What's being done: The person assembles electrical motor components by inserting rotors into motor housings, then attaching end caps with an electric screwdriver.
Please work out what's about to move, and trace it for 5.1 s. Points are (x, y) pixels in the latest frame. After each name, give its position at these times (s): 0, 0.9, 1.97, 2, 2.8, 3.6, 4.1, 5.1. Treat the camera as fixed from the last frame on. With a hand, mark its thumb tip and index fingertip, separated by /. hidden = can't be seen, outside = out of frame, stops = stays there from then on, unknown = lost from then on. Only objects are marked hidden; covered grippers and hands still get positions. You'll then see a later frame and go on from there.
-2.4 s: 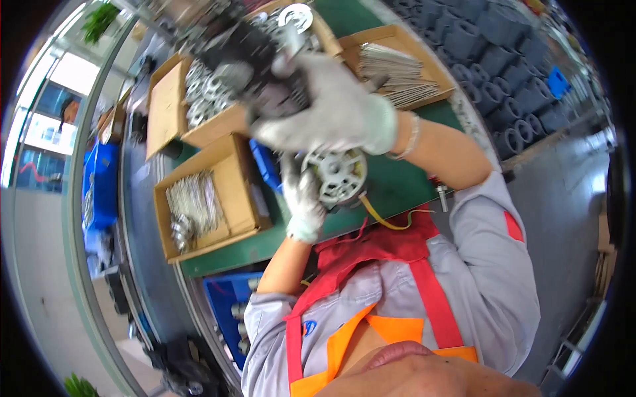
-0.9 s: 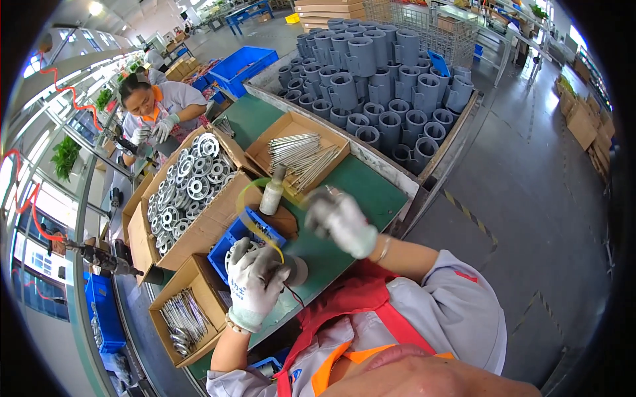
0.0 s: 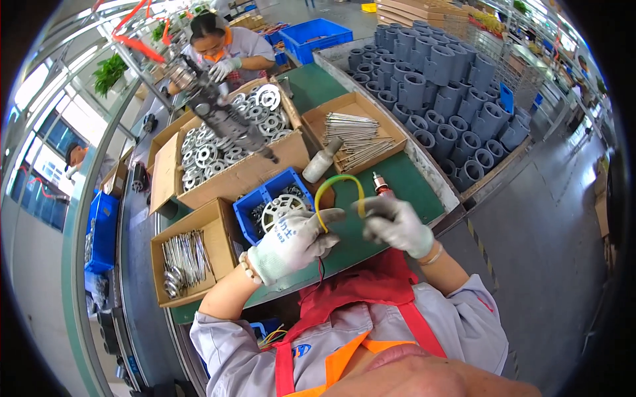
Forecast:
assembled grey motor with wires: (286, 218) (285, 218) (286, 219) (286, 219) (286, 219) (268, 248) (243, 287) (154, 335)
left hand: (334, 242)/(342, 214) (332, 246)/(337, 228) (346, 249)/(344, 238) (345, 248)/(343, 239) (322, 256)/(314, 220) (305, 287)/(278, 218) (226, 317)/(220, 265) (167, 339)/(147, 339)
right hand: (368, 219)/(359, 210) (340, 244)/(333, 237) (359, 250)/(344, 240) (356, 255)/(342, 244) (465, 136)/(443, 123) (309, 253)/(297, 211) (310, 280)/(303, 264) (362, 154)/(357, 144)

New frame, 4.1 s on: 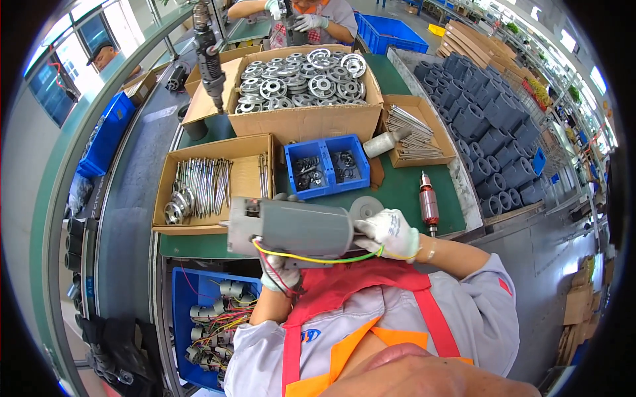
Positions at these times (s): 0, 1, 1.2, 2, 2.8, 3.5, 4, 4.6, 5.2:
assembled grey motor with wires: (293, 230) (126, 262) (128, 259) (114, 253) (144, 221) stops
red and copper rotor: (428, 204) (428, 204) (428, 204) (428, 204) (428, 204) (428, 204) (428, 204) (431, 206) (434, 191)
left hand: (275, 259)/(272, 198) (142, 270)/(118, 263) (137, 265)/(119, 259) (84, 243)/(91, 234) (154, 235)/(159, 240) (311, 181)/(308, 176) (304, 176)/(301, 170) (350, 215)/(360, 207) (374, 231)/(362, 195)
right hand: (357, 244)/(353, 227) (431, 150)/(427, 141) (425, 144)/(421, 135) (409, 163)/(406, 155) (358, 83)/(358, 77) (357, 211)/(348, 204) (452, 197)/(452, 191) (425, 200)/(429, 187) (438, 194)/(440, 160)

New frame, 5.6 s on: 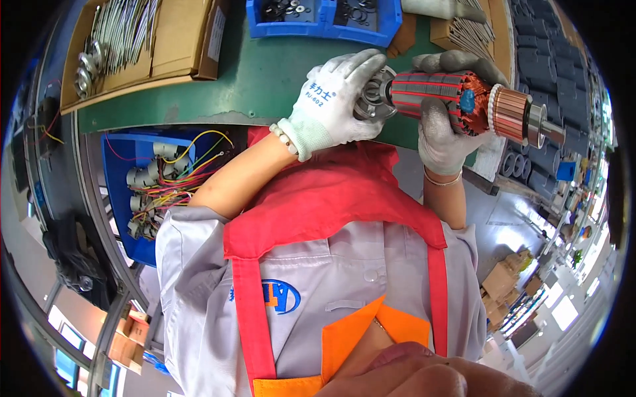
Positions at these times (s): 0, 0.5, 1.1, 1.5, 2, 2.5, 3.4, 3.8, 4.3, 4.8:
red and copper rotor: (452, 99) (413, 92) (407, 76) (394, 70) (404, 78) (404, 78) (404, 78) (373, 98) (400, 77) (400, 77)
off-white bottle-shaped guide sleeve: (437, 7) (437, 7) (437, 7) (428, 14) (353, 14) (364, 12) hidden (511, 99) stops
left hand: (381, 116)/(380, 57) (380, 118)/(376, 51) (381, 117)/(373, 49) (396, 109)/(386, 49) (346, 43)/outside (355, 40)/(373, 4) (406, 156)/(414, 4) (368, 125)/(366, 59) (350, 108)/(344, 53) (297, 113)/(284, 78)
right hand: (415, 100)/(476, 64) (378, 97)/(431, 54) (463, 15)/(465, 10) (465, 4)/outside (360, 50)/(363, 11) (442, 68)/(452, 42) unknown

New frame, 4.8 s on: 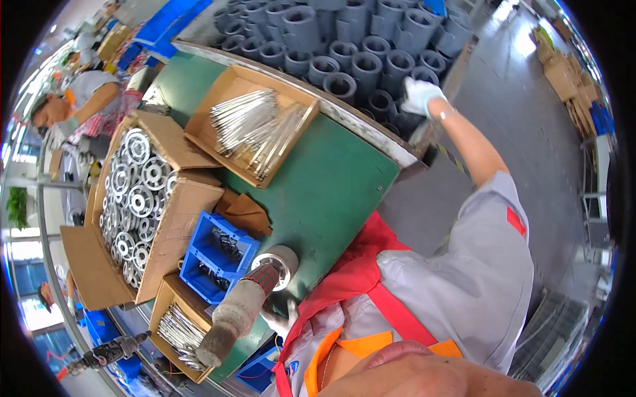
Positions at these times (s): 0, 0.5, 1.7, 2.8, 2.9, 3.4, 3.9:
off-white bottle-shaped guide sleeve: (234, 318) (234, 318) (234, 318) (234, 318) (227, 317) (197, 314) (203, 129)
grey cylindrical motor housing: (411, 112) (408, 109) (339, 200) (207, 327) (213, 326) (252, 285) (266, 274)
left hand: (286, 302)/(262, 297) (306, 299)/(300, 293) (359, 227)/(320, 179) (245, 348)/(167, 309) (258, 334)/(187, 300) (278, 286)/(260, 268) (293, 296)/(231, 266)
right hand: (407, 101)/(410, 90) (406, 106)/(413, 101) (360, 207)/(353, 181) (237, 364)/(175, 338) (207, 372)/(163, 367) (188, 318)/(177, 312) (194, 135)/(185, 101)

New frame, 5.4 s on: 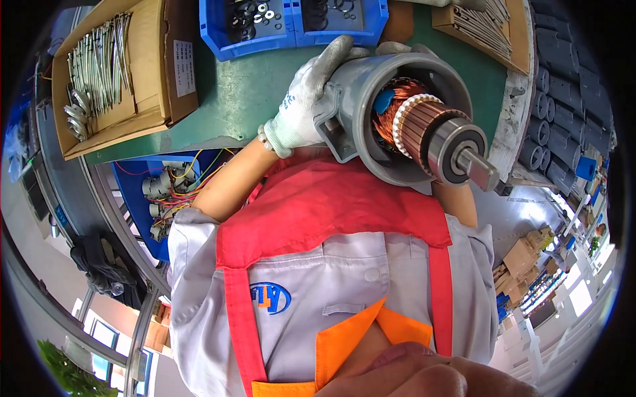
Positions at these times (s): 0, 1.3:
red and copper rotor: (417, 124) (438, 82)
grey cylindrical motor housing: (393, 114) (393, 82)
left hand: (360, 110)/(351, 41) (62, 145)/(60, 142)
right hand: (377, 144)/(422, 61) outside

